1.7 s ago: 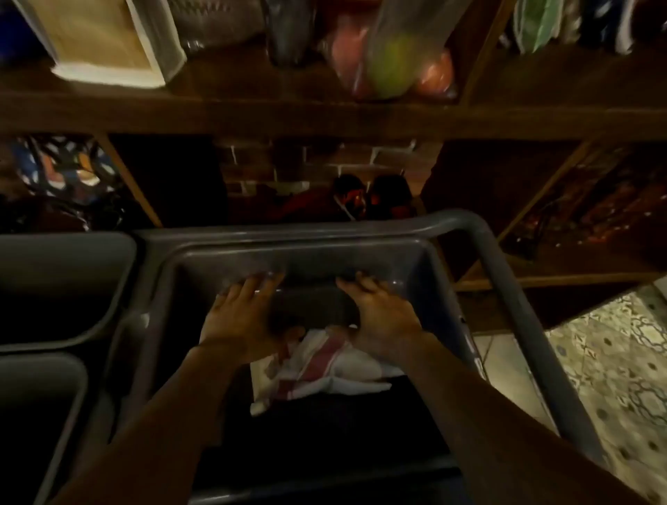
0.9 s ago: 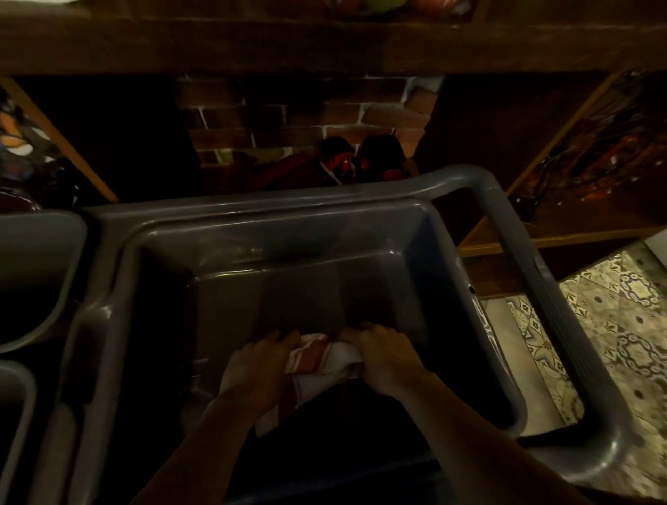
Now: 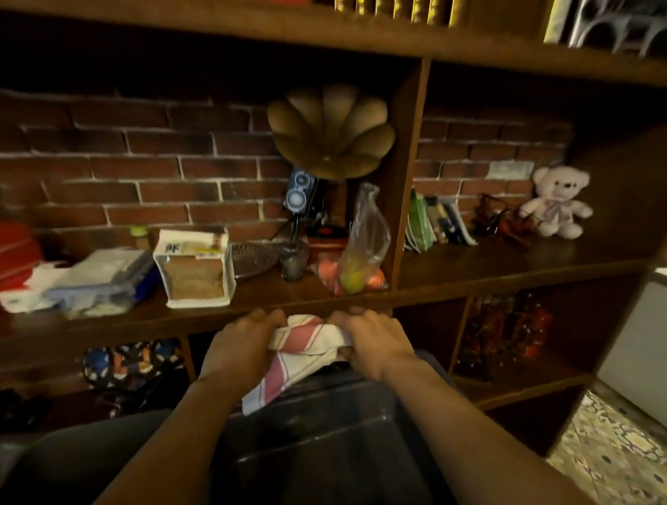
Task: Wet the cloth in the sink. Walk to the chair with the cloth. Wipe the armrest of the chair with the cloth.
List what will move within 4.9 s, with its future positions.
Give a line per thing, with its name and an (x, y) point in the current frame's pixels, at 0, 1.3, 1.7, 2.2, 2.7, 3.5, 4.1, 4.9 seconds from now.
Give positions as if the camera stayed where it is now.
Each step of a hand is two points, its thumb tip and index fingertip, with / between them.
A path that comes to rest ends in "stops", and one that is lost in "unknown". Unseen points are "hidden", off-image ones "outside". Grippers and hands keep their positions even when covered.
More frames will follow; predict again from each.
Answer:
white cloth with pink stripe: (302, 349) outside outside outside outside outside outside outside
left hand: (276, 346)/(285, 325) outside outside outside outside outside outside outside
right hand: (339, 350)/(327, 323) outside outside outside outside outside outside outside

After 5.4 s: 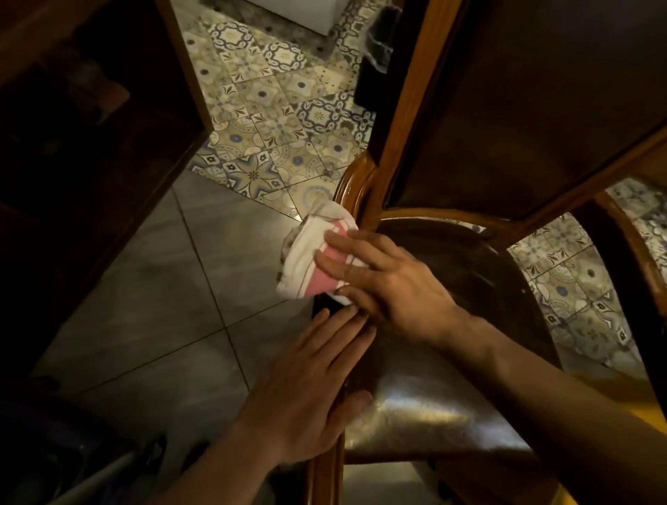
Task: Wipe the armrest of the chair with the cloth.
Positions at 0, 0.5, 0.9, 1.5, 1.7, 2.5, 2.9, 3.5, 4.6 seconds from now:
white cloth with pink stripe: (321, 258) (323, 170) (315, 201) (306, 266) (308, 283) (382, 330) (619, 357) outside outside
left hand: (371, 387)/(372, 324) (368, 390)/(371, 322) (370, 385)/(374, 322) (375, 392)/(379, 325) (362, 369)/(356, 357) (339, 337)/(388, 294) (547, 359)/(650, 315) outside outside
right hand: (343, 287)/(321, 251) (335, 175)/(323, 147) (329, 219)/(313, 189) (325, 284)/(304, 253) (323, 303)/(301, 275) (408, 343)/(415, 300) outside outside outside

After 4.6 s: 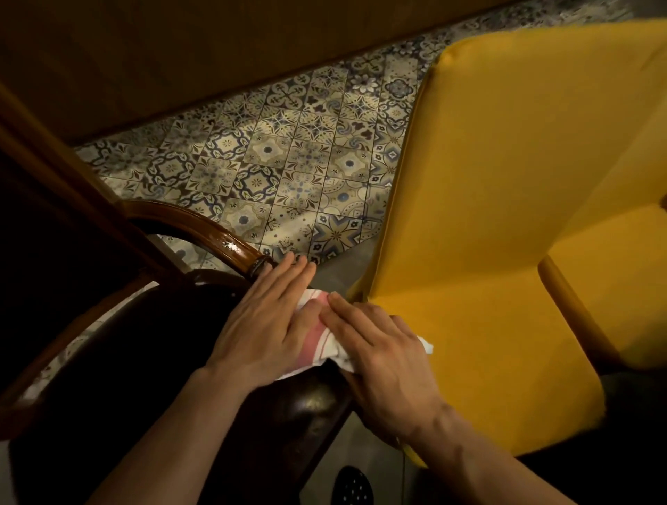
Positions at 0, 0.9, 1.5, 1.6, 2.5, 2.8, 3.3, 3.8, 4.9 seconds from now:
white cloth with pink stripe: (321, 335) (315, 341) (327, 195) (274, 201) (143, 217) (153, 221) (200, 245) (220, 249) (258, 275)
left hand: (312, 296)/(312, 258) (305, 296)/(312, 261) (310, 298)/(309, 261) (313, 297)/(312, 259) (316, 304)/(311, 262) (313, 306)/(307, 260) (314, 311)/(307, 264) (312, 321)/(307, 272) (180, 287)/(213, 231)
right hand: (330, 360)/(325, 307) (331, 360)/(320, 305) (349, 201)/(350, 175) (302, 204)/(293, 172) (170, 230)/(144, 220) (193, 232)/(163, 223) (245, 253)/(211, 245) (265, 252)/(231, 248) (328, 295)/(307, 239)

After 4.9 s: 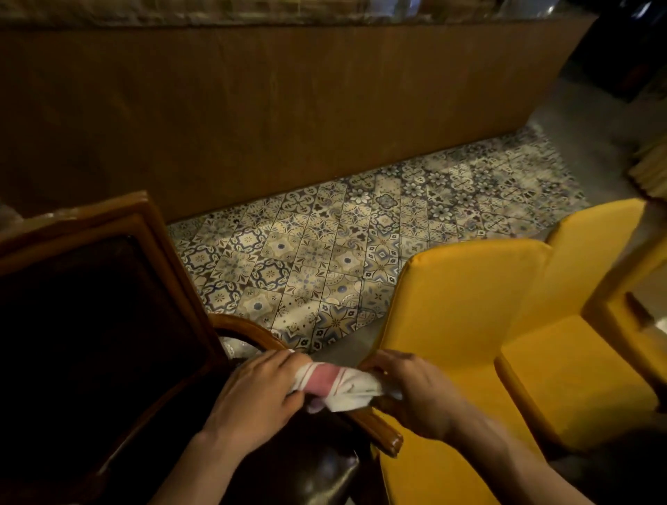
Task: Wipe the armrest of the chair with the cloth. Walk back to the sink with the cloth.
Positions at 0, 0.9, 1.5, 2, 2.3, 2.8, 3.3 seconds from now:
white cloth with pink stripe: (336, 386) (294, 392) hidden hidden hidden hidden hidden
left hand: (302, 391)/(313, 362) (229, 432)/(239, 352) unknown
right hand: (367, 397)/(357, 369) (364, 371)/(329, 336) unknown

